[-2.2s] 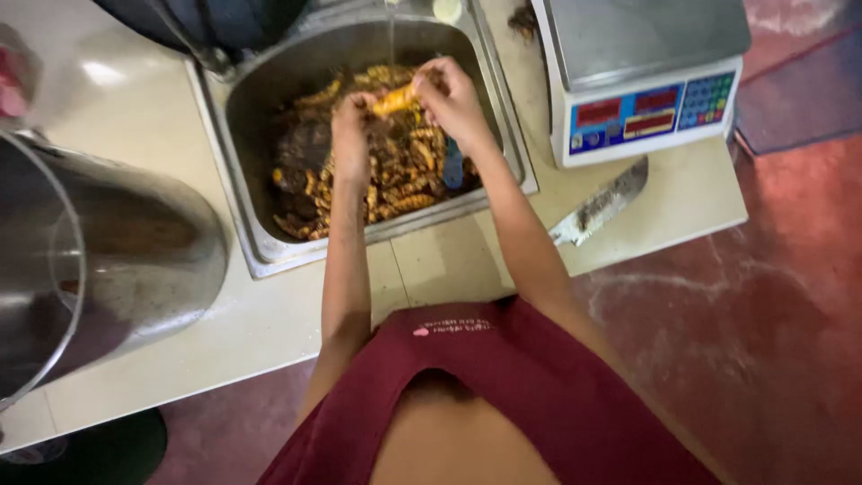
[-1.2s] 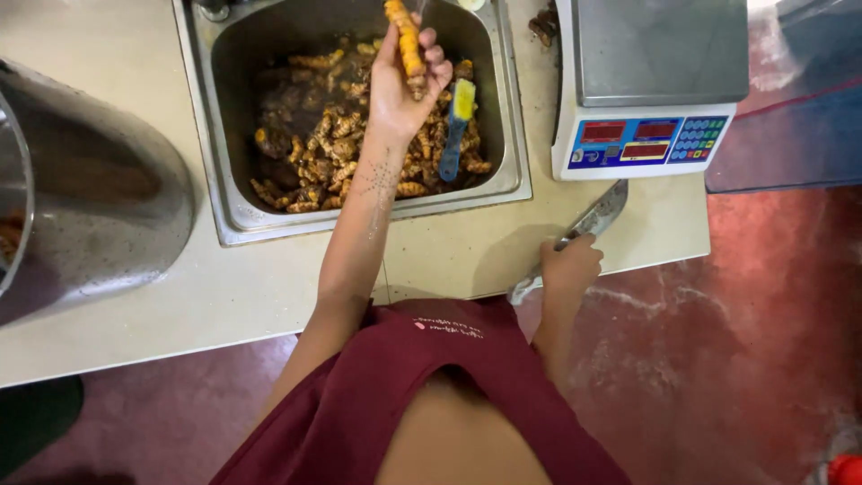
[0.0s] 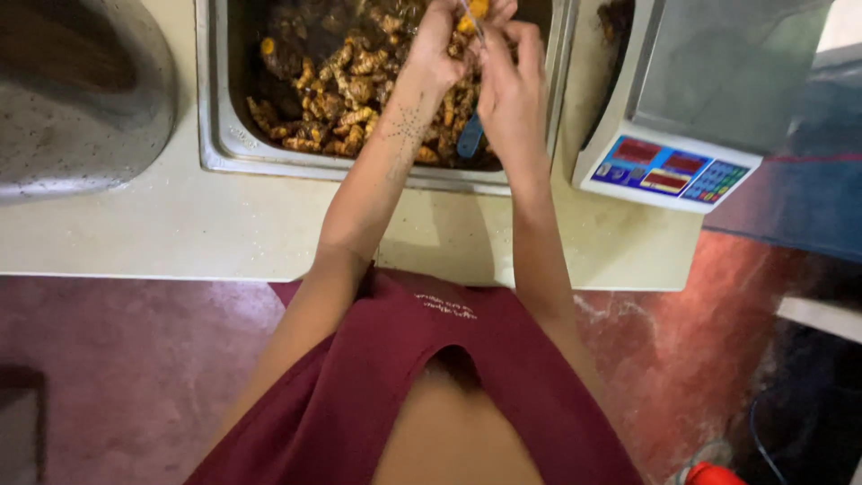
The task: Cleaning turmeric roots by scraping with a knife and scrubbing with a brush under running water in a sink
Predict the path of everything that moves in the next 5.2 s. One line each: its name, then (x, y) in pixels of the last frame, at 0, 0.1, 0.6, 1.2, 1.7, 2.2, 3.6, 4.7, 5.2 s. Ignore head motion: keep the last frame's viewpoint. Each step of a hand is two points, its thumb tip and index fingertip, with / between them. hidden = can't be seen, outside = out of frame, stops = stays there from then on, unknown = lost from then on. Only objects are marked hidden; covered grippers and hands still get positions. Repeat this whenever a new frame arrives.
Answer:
yellow-orange turmeric root: (473, 13) (473, 3) (458, 1) outside outside outside (451, 4) (480, 28) (456, 16)
large steel knife: (480, 30) (467, 29) outside (454, 11) (438, 12) (449, 4) (457, 42) (476, 30) (463, 36)
left hand: outside outside outside outside outside outside outside (460, 12)/(487, 12) outside/(459, 13)
right hand: (491, 50)/(482, 21) (477, 53)/(469, 33) (482, 28)/(475, 24) (460, 43)/(453, 40) (448, 52)/(445, 55) (456, 48)/(452, 43) (459, 76)/(454, 70) (472, 62)/(464, 56) (459, 75)/(451, 73)

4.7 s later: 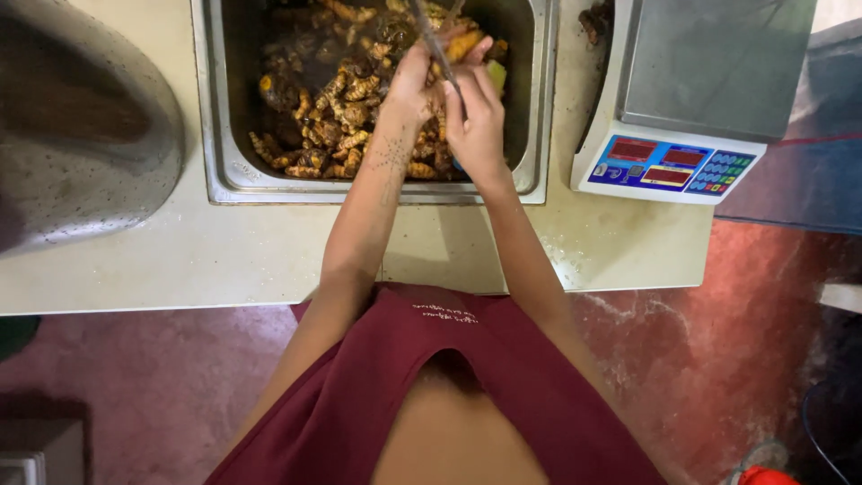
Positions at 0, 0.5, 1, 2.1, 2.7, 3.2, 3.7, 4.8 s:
yellow-orange turmeric root: (461, 47) (436, 39) hidden (440, 58) (408, 44) (430, 54) (417, 52) (416, 51)
large steel knife: (439, 57) (426, 61) (443, 70) (411, 73) (456, 55) (432, 56) (416, 93) (420, 77)
left hand: (440, 34)/(467, 31) (426, 19)/(438, 35) (420, 40)/(422, 52) (430, 36)/(435, 24) (420, 30)/outside (426, 37)/(432, 19) (417, 38)/(415, 13) (416, 28)/(418, 24)
right hand: (450, 82)/(442, 77) (441, 95)/(433, 94) (446, 92)/(449, 99) (426, 106)/(429, 98) (461, 92)/(460, 97) (453, 97)/(451, 76) (433, 116)/(425, 120) (446, 108)/(440, 117)

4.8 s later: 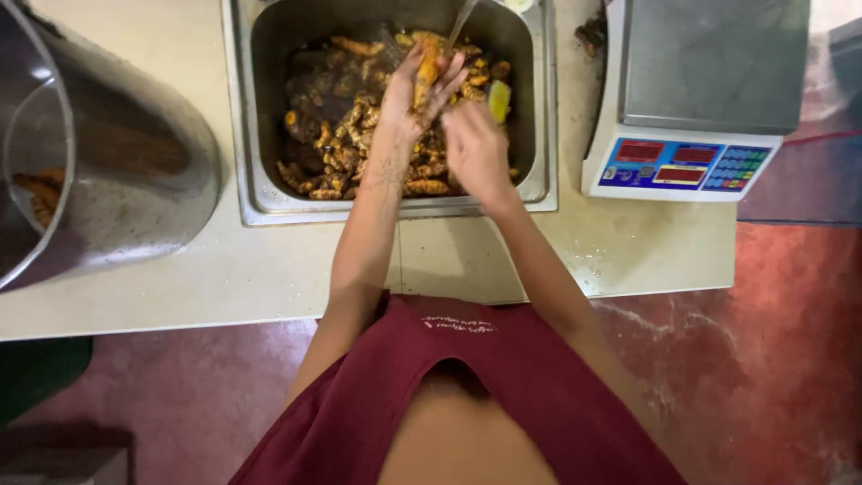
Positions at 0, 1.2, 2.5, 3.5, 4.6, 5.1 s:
yellow-orange turmeric root: (426, 71) (423, 96) (426, 109) hidden (435, 119) (434, 121)
large steel knife: (428, 92) (464, 75) (479, 43) (436, 125) (432, 103) (428, 107)
left hand: (425, 50)/(426, 47) (420, 71)/(436, 58) (429, 113)/(428, 101) (431, 108)/(443, 93) (467, 114)/(453, 113) (467, 118)/(460, 132)
right hand: (454, 118)/(448, 127) (478, 107)/(479, 112) (487, 58)/(498, 70) (456, 130)/(453, 84) (463, 112)/(468, 106) (466, 110)/(466, 112)

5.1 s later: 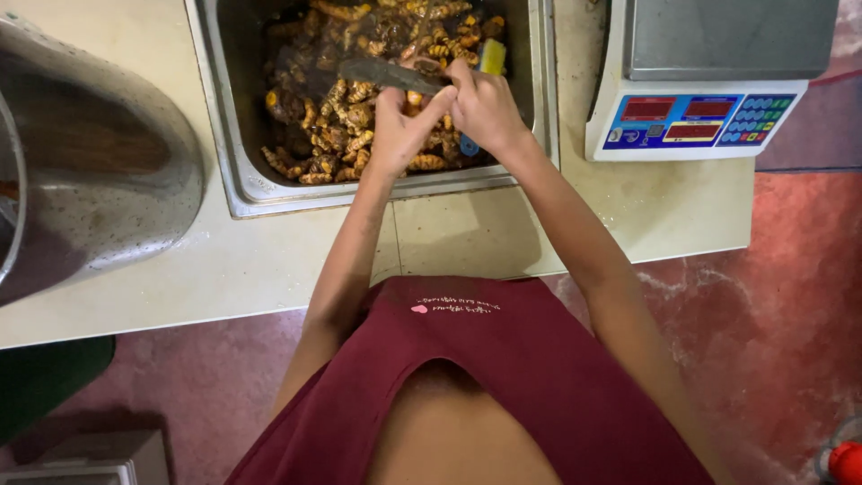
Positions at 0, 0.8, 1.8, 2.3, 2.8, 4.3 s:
yellow-orange turmeric root: (415, 97) (418, 82) (428, 30) (436, 35) (432, 30) (437, 39)
large steel knife: (411, 81) (434, 65) (455, 35) (449, 28) (435, 72) (590, 192)
blue scrub brush with yellow bristles: (490, 67) (490, 67) (490, 67) (490, 67) (490, 67) (486, 87)
left hand: (450, 91)/(444, 107) (441, 75)/(428, 41) outside outside outside outside
right hand: (452, 80)/(453, 83) (444, 76)/(445, 62) (457, 64)/(449, 49) (465, 73)/(462, 64) (450, 98)/(443, 94) (475, 101)/(495, 86)

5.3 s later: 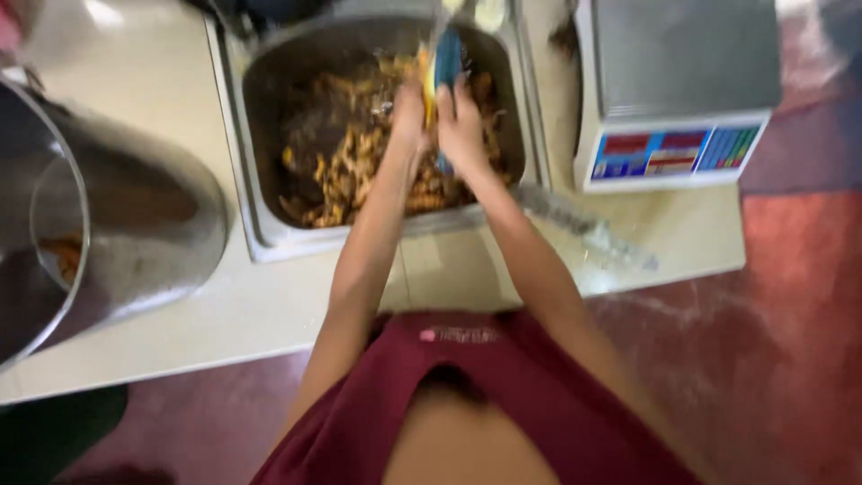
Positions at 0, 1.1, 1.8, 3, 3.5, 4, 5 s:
yellow-orange turmeric root: (426, 81) (410, 72) (422, 57) hidden hidden hidden hidden
blue scrub brush with yellow bristles: (446, 92) (435, 116) (437, 135) (439, 151) (447, 149) (458, 161) (433, 138)
right hand: (444, 89)/(447, 75) (434, 108)/(427, 127) (431, 133)/(422, 129) (432, 147)/(434, 146) (437, 148)/(443, 155) (453, 158)/(450, 153) (427, 129)/(442, 115)

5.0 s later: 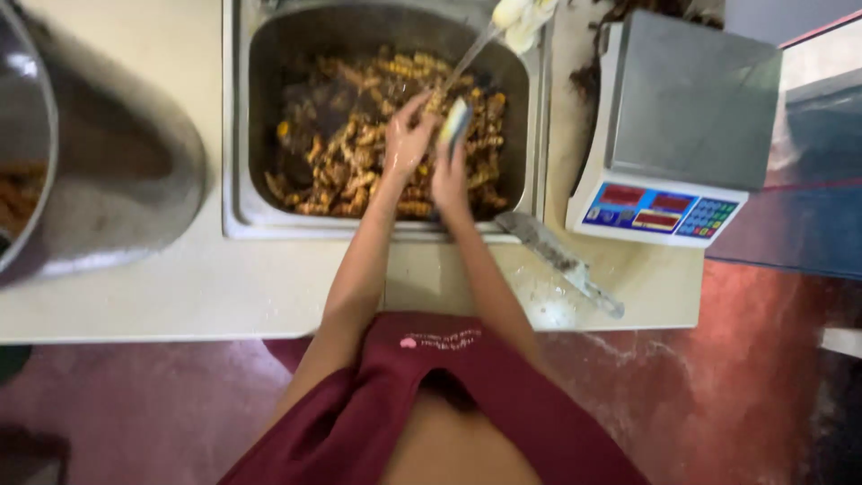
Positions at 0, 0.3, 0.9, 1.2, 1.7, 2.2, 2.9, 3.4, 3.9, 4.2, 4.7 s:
blue scrub brush with yellow bristles: (448, 145) (443, 153) (433, 166) (436, 157) (463, 130) (432, 163) (454, 117) (454, 129) (480, 103) (496, 96) (477, 142)
brown striped turmeric root: (432, 106) (441, 98) (435, 96) (438, 90) (446, 116) (433, 95) hidden hidden (455, 97) (459, 97) (438, 83)
left hand: (434, 108)/(435, 95) (434, 92)/(447, 79) (421, 95)/(440, 76) (430, 90)/(445, 75) (443, 123)/(457, 103) (426, 93)/(446, 83) (441, 65)/(459, 59) (447, 57)/(474, 48) (458, 80)/(478, 66) (454, 92)/(469, 62) (439, 63)/(453, 44)
right hand: (446, 135)/(461, 123) (438, 151)/(448, 111) (431, 158)/(445, 125) (428, 148)/(445, 118) (419, 153)/(429, 124) (419, 151)/(433, 116) (421, 137)/(437, 106) (442, 125)/(472, 80) (484, 86)/(507, 54) (495, 87)/(515, 56) (475, 132)/(503, 95)

